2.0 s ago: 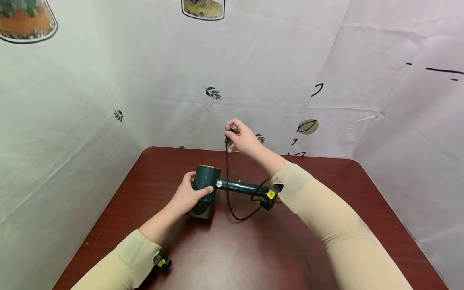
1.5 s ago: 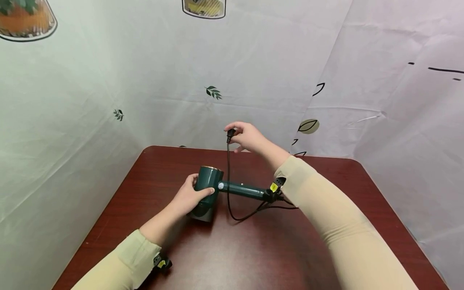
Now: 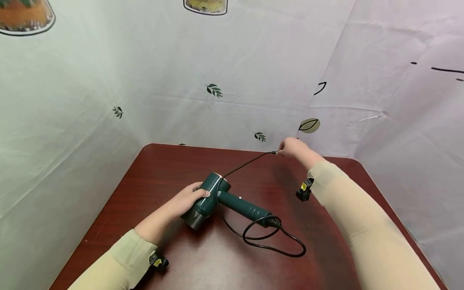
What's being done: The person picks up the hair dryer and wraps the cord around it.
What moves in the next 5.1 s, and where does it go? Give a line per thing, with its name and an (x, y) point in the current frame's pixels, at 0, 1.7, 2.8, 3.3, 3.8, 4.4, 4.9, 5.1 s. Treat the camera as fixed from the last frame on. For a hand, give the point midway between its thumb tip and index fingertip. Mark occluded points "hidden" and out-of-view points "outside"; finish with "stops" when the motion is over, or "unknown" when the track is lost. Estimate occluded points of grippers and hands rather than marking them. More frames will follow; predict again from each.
dark green corded hair dryer: (216, 198) (211, 198) (190, 174) (185, 172) (180, 168) (172, 164) (178, 164) (181, 164)
left hand: (203, 190) (197, 199) (176, 177) (170, 175) (164, 171) (154, 166) (158, 164) (163, 164)

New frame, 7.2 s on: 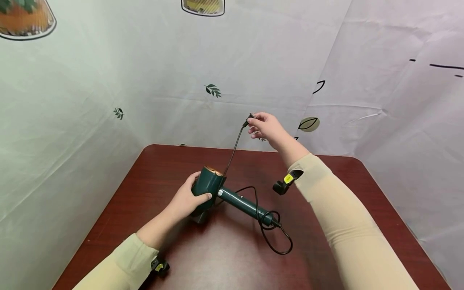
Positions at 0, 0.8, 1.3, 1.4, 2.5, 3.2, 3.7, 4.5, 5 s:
dark green corded hair dryer: (216, 194) (214, 198) (212, 197) (212, 197) (206, 193) (202, 188) (197, 180) (180, 169) (179, 170)
left hand: (202, 185) (201, 188) (199, 187) (198, 187) (191, 183) (187, 182) (180, 178) (162, 169) (160, 169)
right hand: (246, 117) (257, 124) (260, 139) (261, 141) (297, 164) (308, 178) (309, 183) (303, 193) (300, 207)

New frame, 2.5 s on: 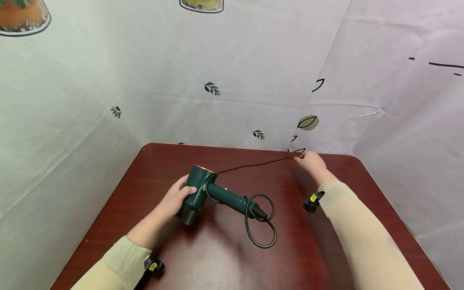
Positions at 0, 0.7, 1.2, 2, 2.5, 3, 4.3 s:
dark green corded hair dryer: (205, 192) (201, 187) (196, 179) (179, 168) (177, 169) (184, 172) (214, 193)
left hand: (189, 183) (185, 181) (179, 177) (161, 169) (158, 168) (167, 169) (200, 183)
right hand: (296, 163) (307, 177) (308, 181) (302, 191) (300, 206) (284, 211) (219, 140)

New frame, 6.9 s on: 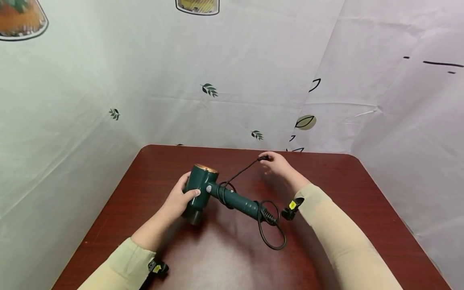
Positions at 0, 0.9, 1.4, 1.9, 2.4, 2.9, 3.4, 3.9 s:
dark green corded hair dryer: (207, 191) (192, 174) (184, 168) (182, 167) (186, 168) (197, 175) (206, 184) (214, 194)
left hand: (192, 182) (174, 170) (167, 167) (164, 166) (169, 166) (181, 170) (192, 177) (200, 186)
right hand: (258, 159) (266, 186) (264, 197) (255, 198) (249, 208) (231, 174) (228, 152) (231, 145)

